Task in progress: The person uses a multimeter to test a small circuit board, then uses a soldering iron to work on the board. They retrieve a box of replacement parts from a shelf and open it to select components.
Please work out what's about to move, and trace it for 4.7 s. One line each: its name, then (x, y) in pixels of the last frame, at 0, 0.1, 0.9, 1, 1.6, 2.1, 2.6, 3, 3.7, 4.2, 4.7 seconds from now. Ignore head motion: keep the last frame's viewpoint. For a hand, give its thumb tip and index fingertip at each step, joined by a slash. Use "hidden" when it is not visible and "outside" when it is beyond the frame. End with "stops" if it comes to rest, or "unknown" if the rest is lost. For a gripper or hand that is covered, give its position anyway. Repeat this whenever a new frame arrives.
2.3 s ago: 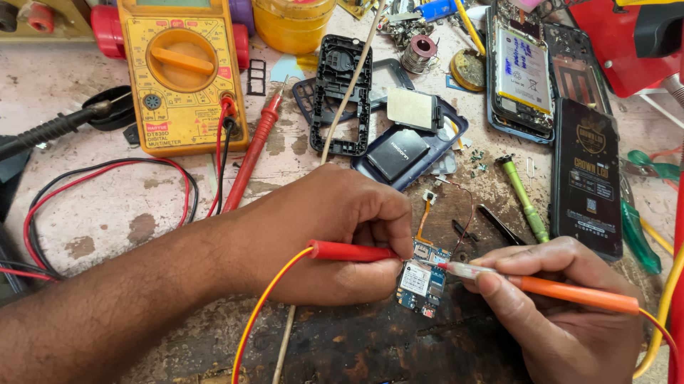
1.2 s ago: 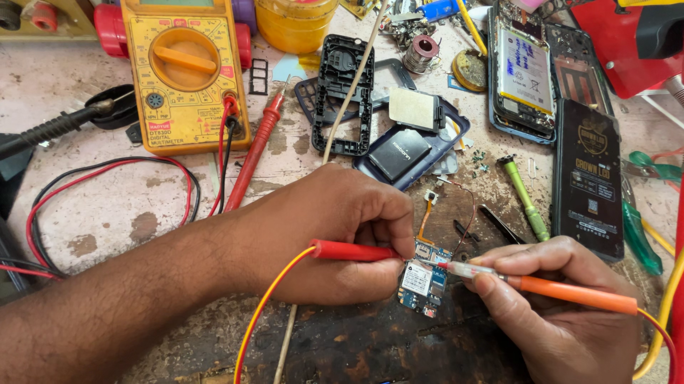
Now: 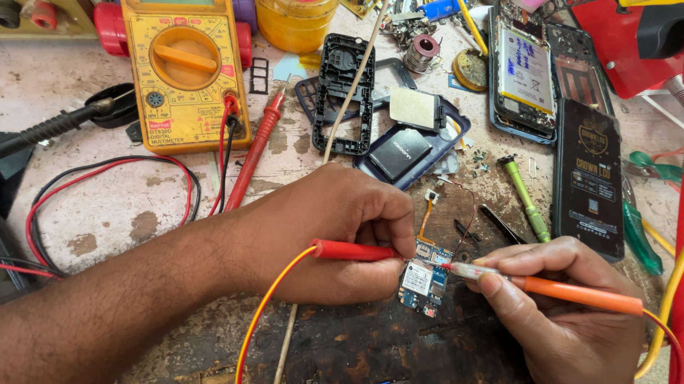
red test probe: (355, 252) (354, 252) (365, 205) (366, 188) (364, 192) (353, 165) stops
orange test probe: (547, 287) (548, 287) (566, 267) (527, 240) (327, 71) (274, 180) stops
small blue circuit board: (424, 278) (424, 278) (424, 278) (424, 278) (424, 278) (430, 272) (429, 263) (417, 249) (411, 253) (410, 251) (415, 249)
yellow soldering iron: hidden hidden outside outside outside outside outside outside (629, 57) (644, 295) (618, 292)
left hand: (396, 280)/(391, 269) (394, 278)/(390, 268) (429, 222)/(426, 200) (426, 189)/(436, 161) (359, 74)/(353, 24) (466, 332)/(418, 223) (426, 309)/(410, 240) (418, 285)/(399, 238) (413, 302)/(431, 225) (402, 286)/(405, 238) (405, 280)/(395, 244)
right hand: (494, 277)/(509, 273) (492, 276)/(511, 273) (523, 253)/(552, 232) (493, 245)/(525, 187) (470, 95)/(495, 41) outside/(664, 1) outside outside (648, 46)/(649, 43) (683, 322)/(660, 294) (652, 281)/(614, 281)

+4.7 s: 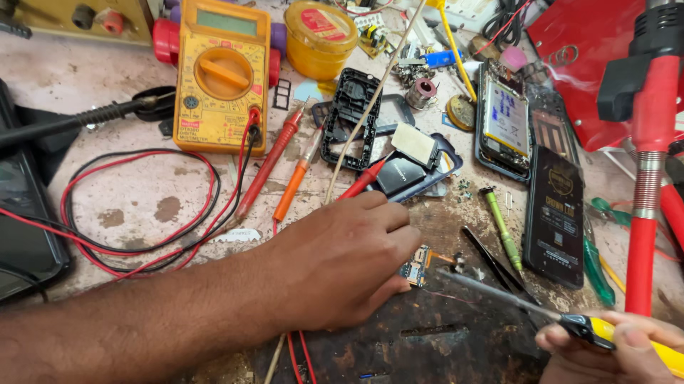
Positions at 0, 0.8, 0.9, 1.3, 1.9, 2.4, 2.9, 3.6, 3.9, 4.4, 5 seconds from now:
yellow soldering iron: (593, 330) (569, 330) stops

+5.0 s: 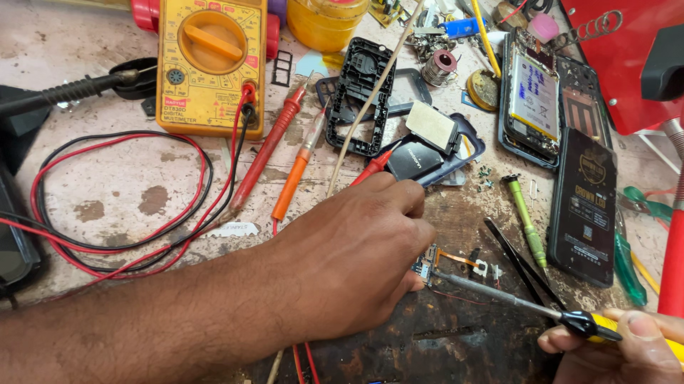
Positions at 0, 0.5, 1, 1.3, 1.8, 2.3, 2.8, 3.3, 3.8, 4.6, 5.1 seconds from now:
yellow soldering iron: (590, 325) (590, 325) (589, 324) (590, 327) (592, 329) (592, 328) (618, 334) (657, 133) (618, 110) (595, 307) (592, 306)
right hand: (644, 323)/(622, 328) (641, 325)/(621, 329) (646, 325)/(623, 330) (648, 327)/(625, 333) (646, 330)/(622, 337) (645, 328)/(621, 334) (658, 330)/(634, 330) outside/(680, 129) (651, 120)/(650, 114) (645, 302)/(636, 310) (648, 295)/(628, 311)

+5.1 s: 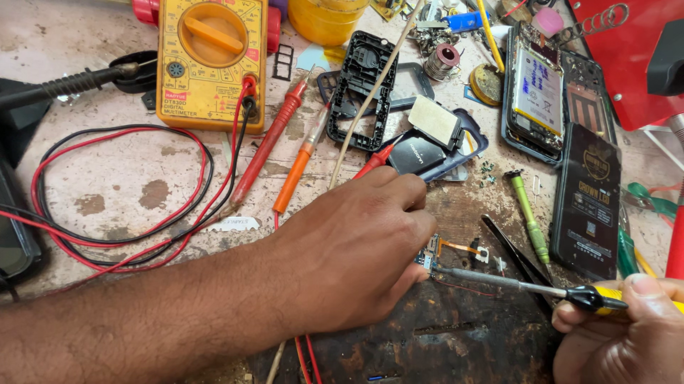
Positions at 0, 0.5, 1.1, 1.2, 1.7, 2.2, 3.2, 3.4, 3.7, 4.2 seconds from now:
yellow soldering iron: (595, 299) (595, 304) (611, 313) (607, 314) (606, 315) (603, 314) (594, 307) stops
right hand: (651, 286)/(632, 303) (641, 292)/(612, 317) (651, 319)/(616, 331) (651, 316)/(615, 327) (655, 315)/(613, 328) (652, 310)/(609, 328) (649, 299)/(632, 315) (647, 299)/(634, 314) (644, 304)/(634, 314) (650, 303)/(631, 320)

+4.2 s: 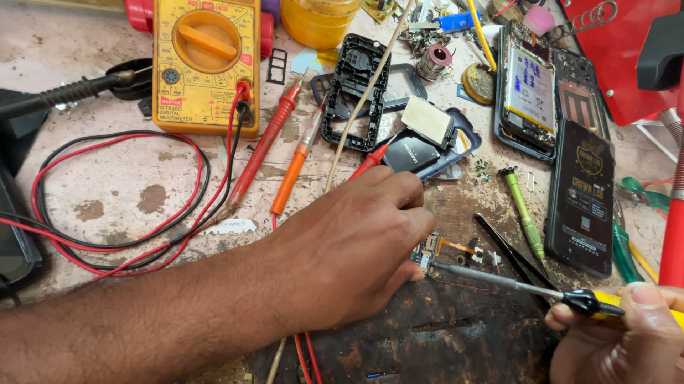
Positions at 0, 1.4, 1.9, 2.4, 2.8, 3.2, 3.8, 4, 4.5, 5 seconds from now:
yellow soldering iron: (593, 303) (598, 308) (593, 306) (594, 306) (627, 301) (646, 287) (676, 297) (679, 280) (625, 93) (645, 193)
left hand: (416, 281)/(411, 245) (416, 281)/(408, 246) (415, 280)/(407, 248) (417, 281)/(408, 247) (415, 281)/(413, 238) (426, 264)/(447, 221) (406, 215)/(455, 121) (426, 267)/(486, 189) (415, 295)/(472, 207) (400, 279)/(456, 185)
right hand: (646, 298)/(628, 316) (651, 304)/(632, 315) (647, 300)/(625, 315) (640, 303)/(625, 312) (671, 318)/(637, 302) outside/(647, 293) outside/(663, 307) outside/(677, 285) (641, 77)/(662, 86) outside/(654, 210)

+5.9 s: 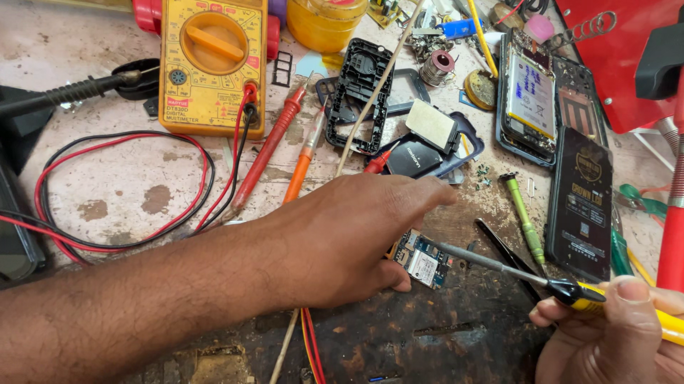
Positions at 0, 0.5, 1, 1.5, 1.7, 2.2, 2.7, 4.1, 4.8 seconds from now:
left hand: (405, 287)/(451, 195) (408, 288)/(445, 199) (411, 286)/(444, 200) (408, 285)/(442, 202) (408, 285)/(443, 200) (409, 285)/(441, 200) (407, 284)/(442, 203) (406, 283)/(437, 205) (409, 287)/(438, 208)
right hand: (635, 292)/(627, 299) (632, 288)/(622, 296) (631, 289)/(620, 298) (635, 296)/(617, 304) (635, 293)/(616, 305) (635, 295)/(612, 306) (631, 299)/(606, 309) (629, 301)/(604, 310) (630, 299)/(610, 307)

